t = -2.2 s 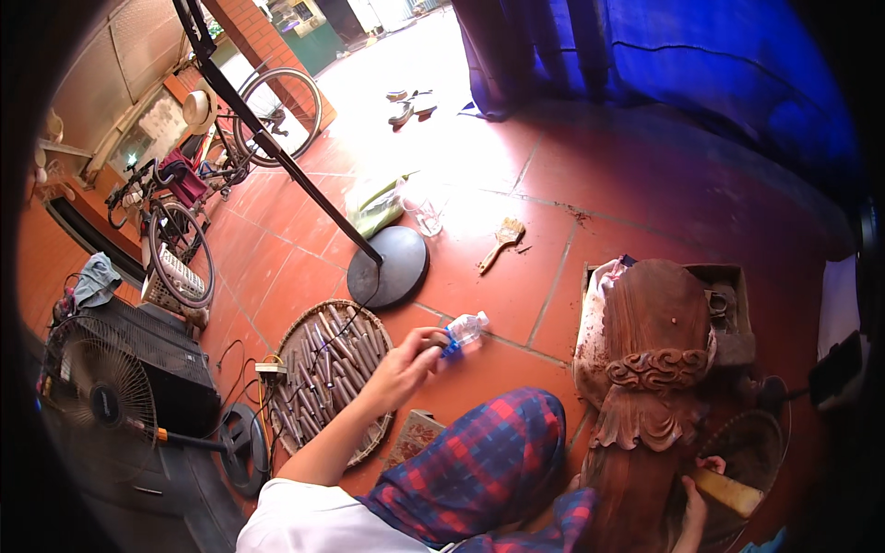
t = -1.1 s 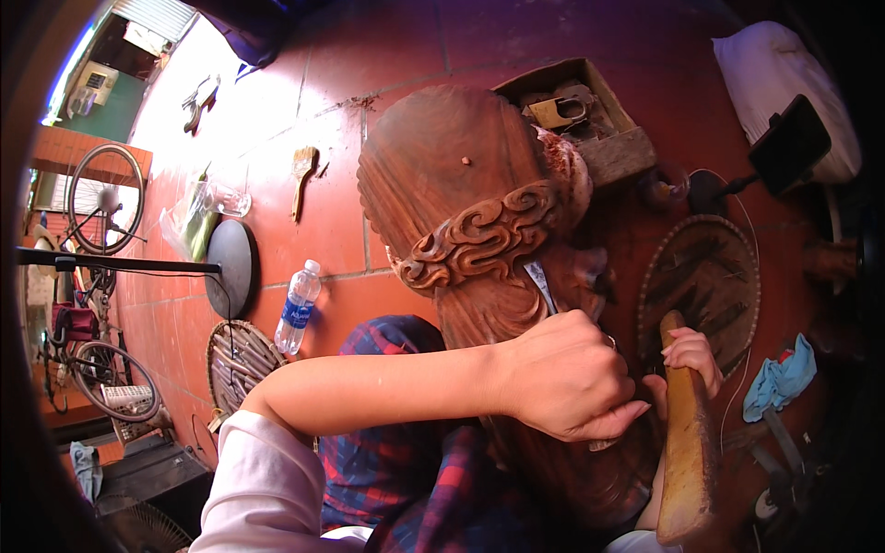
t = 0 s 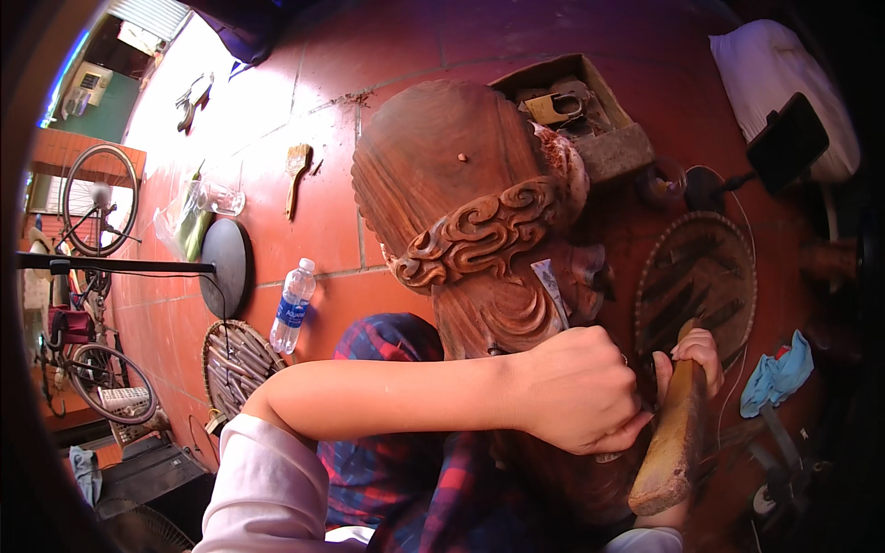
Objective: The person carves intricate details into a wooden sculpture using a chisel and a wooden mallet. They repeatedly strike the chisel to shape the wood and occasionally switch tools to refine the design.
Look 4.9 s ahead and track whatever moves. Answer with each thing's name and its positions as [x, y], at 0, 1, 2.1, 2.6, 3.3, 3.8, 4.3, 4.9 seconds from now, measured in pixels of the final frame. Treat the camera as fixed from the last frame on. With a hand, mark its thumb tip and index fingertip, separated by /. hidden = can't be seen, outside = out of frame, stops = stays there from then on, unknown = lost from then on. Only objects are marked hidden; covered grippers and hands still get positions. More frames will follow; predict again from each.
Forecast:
wooden mallet: [673, 422] [702, 387] [675, 352] [718, 293] [570, 93] [586, 114] stops
carving chisel: [557, 304] [558, 383] [256, 431] hidden hidden hidden hidden hidden
left hand: [633, 422]/[592, 411] [644, 490]/[605, 450] [262, 425]/[256, 434] [258, 367]/[239, 352] [374, 354]/[365, 320] [375, 349]/[370, 320] [379, 351]/[372, 323] [397, 373]/[388, 338]
right hand: [654, 349]/[683, 358] [647, 352]/[677, 334] [622, 332]/[646, 316] [649, 290]/[664, 281] [577, 137]/[608, 132] [680, 351]/[682, 358] [653, 326]/[652, 332] [687, 328]/[685, 329]

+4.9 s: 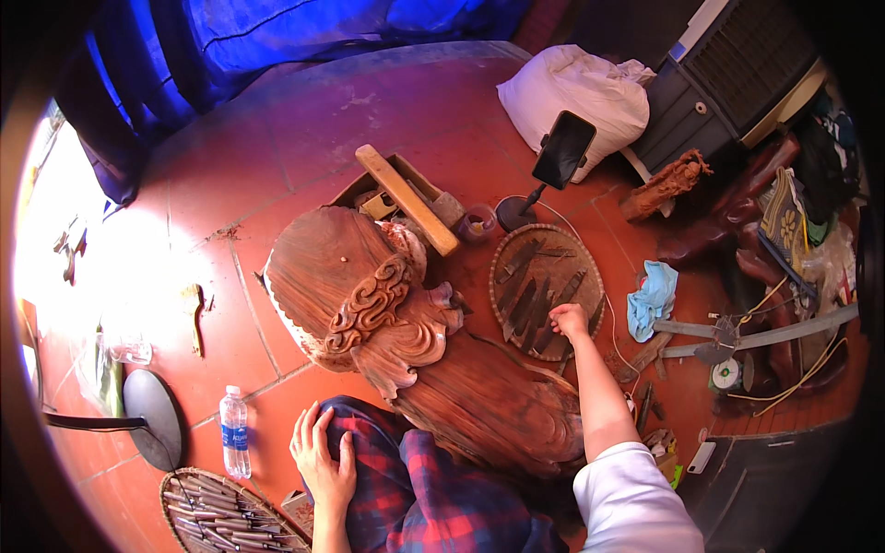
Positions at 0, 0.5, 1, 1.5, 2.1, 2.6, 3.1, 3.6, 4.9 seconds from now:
narrow scraper blade: hidden [573, 300] [471, 286] [433, 286] [439, 282] [437, 273] [439, 266] [501, 270] hidden
left hand: [346, 438]/[327, 414] [336, 427]/[322, 407] [525, 387]/[523, 345] [527, 343]/[505, 294] [515, 328]/[483, 272] [511, 330]/[465, 272] [508, 314]/[469, 259] [513, 407]/[518, 377] [380, 370]/[326, 353]
right hand: [550, 314]/[549, 316] [555, 304]/[559, 308] [466, 302]/[460, 291] [430, 306]/[427, 302] [430, 301]/[428, 300] [430, 305]/[421, 306] [428, 295]/[425, 299] [506, 267]/[499, 269] [636, 412]/[636, 411]

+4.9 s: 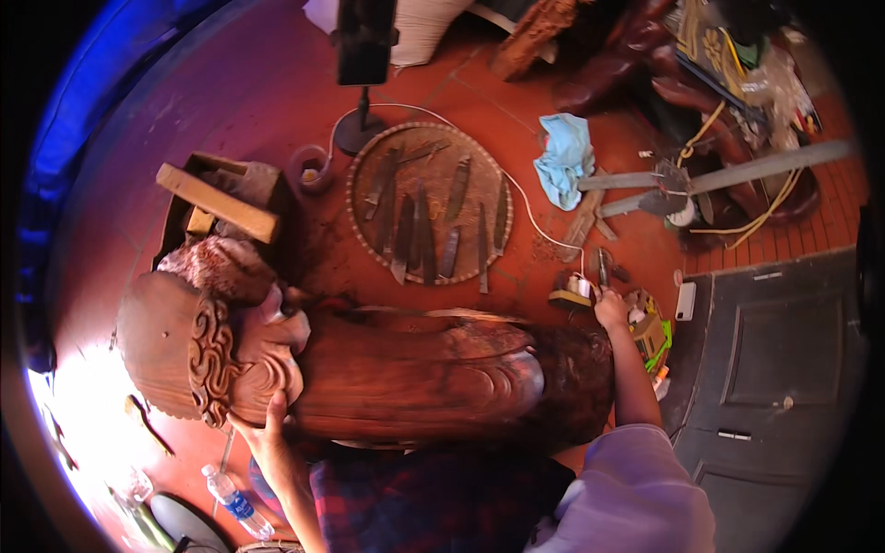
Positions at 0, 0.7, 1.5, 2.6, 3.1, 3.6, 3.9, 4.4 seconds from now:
power strip with plugs: [571, 293] [571, 293] [571, 293] [571, 293] [577, 301] [619, 290] [642, 268] [647, 287]
rotary tool handpiece: [603, 268] [603, 268] [603, 268] [629, 302] hidden hidden hidden hidden
left hand: [283, 395]/[242, 393] [258, 397]/[263, 401] [255, 368]/[256, 364] [221, 424]/[224, 409] [234, 412]/[240, 395] [243, 407]/[242, 391] [235, 412]/[239, 396] [231, 422]/[231, 403]
right hand: [601, 293]/[602, 290] [614, 306]/[606, 305] [633, 313]/[629, 320] [619, 312]/[627, 322] [578, 293]/[596, 289] [600, 302]/[625, 287] [625, 275]/[654, 265] [642, 283]/[642, 277]

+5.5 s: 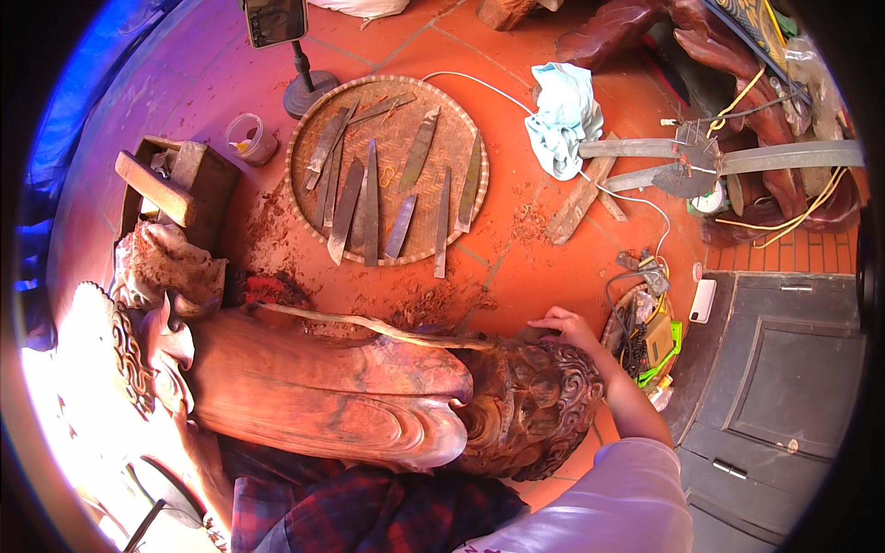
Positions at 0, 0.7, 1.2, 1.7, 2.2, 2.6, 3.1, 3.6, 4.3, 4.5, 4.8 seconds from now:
round sanding disc: [539, 332] hidden hidden hidden hidden [530, 315] [528, 319] [521, 326] [517, 317] stops
small dark sandpaper piece: [628, 260] [623, 261] [545, 315] [527, 334] hidden hidden hidden hidden hidden hidden hidden
right hand: [541, 341]/[531, 323] [624, 270]/[628, 256] [546, 324]/[553, 306] [536, 341]/[534, 333] [538, 350]/[535, 328] [540, 333]/[547, 299] [541, 341]/[541, 316] [534, 335]/[537, 304] [544, 347]/[545, 334] [547, 336]/[551, 325] [545, 322]/[554, 308]

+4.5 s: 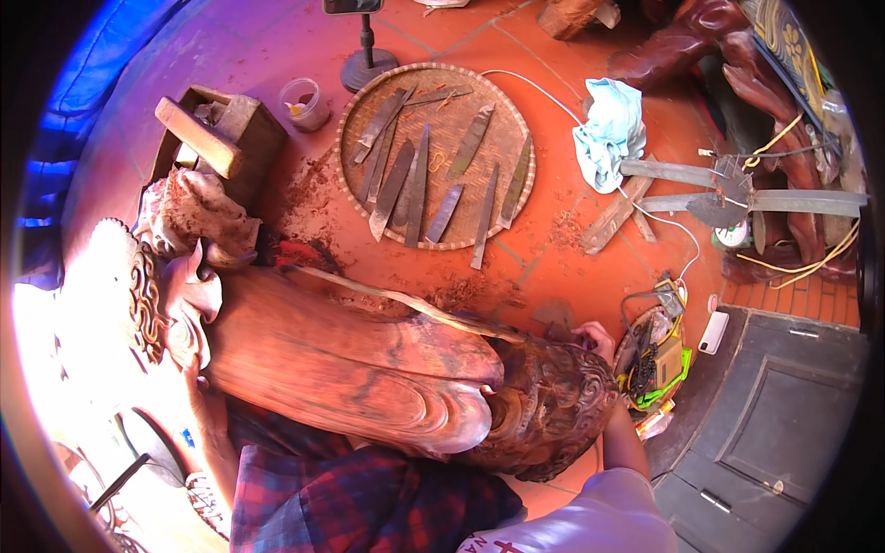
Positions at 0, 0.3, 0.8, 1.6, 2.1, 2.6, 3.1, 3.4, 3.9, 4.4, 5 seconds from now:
wide flat scraper blade: hidden hidden [579, 310] [564, 311] [561, 325] [600, 257] [189, 241] [214, 226] [207, 236] [201, 239] [181, 222]
left hand: [181, 366]/[194, 348] [182, 363]/[191, 346] [183, 363]/[192, 347] [185, 362]/[196, 347] [203, 355]/[208, 344] [216, 337]/[199, 323] [234, 341]/[212, 325] [241, 399]/[204, 377] [307, 323]/[245, 243] [289, 315]/[224, 235] [256, 303]/[179, 231]
right hand: [569, 343]/[575, 333] [569, 329]/[579, 317] [564, 318]/[570, 303] [554, 325]/[558, 306] [554, 332]/[548, 327] [639, 228]/[606, 245] [161, 216]/[190, 230] [208, 249]/[210, 237] [206, 270]/[204, 262] [203, 287]/[209, 272] [191, 283]/[194, 272]

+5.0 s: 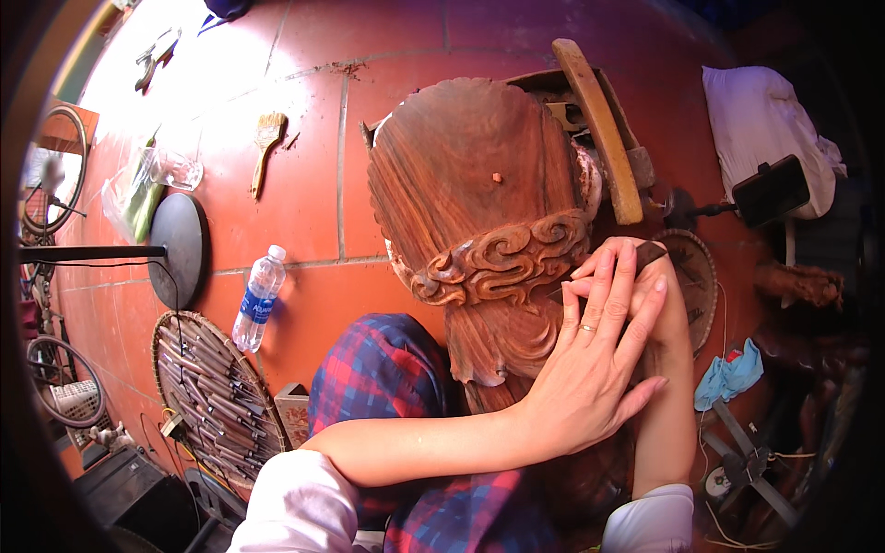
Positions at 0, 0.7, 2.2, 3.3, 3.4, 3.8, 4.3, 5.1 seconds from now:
wide flat scraper blade: [633, 260] [627, 277] [625, 263] [627, 271] [625, 291] [630, 261] [634, 338] [610, 307]
left hand: [651, 396]/[660, 294] [643, 412]/[649, 304] [643, 379]/[642, 279] [650, 399]/[649, 284] [645, 419]/[650, 304] [646, 393]/[647, 278] [630, 460]/[671, 388] [642, 413]/[663, 320]
right hand: [579, 299]/[583, 290] [578, 301]/[586, 297] [593, 274]/[590, 273] [582, 287]/[583, 281] [583, 301]/[583, 296] [588, 278]/[585, 278] [604, 317]/[615, 327] [579, 300]/[582, 299]

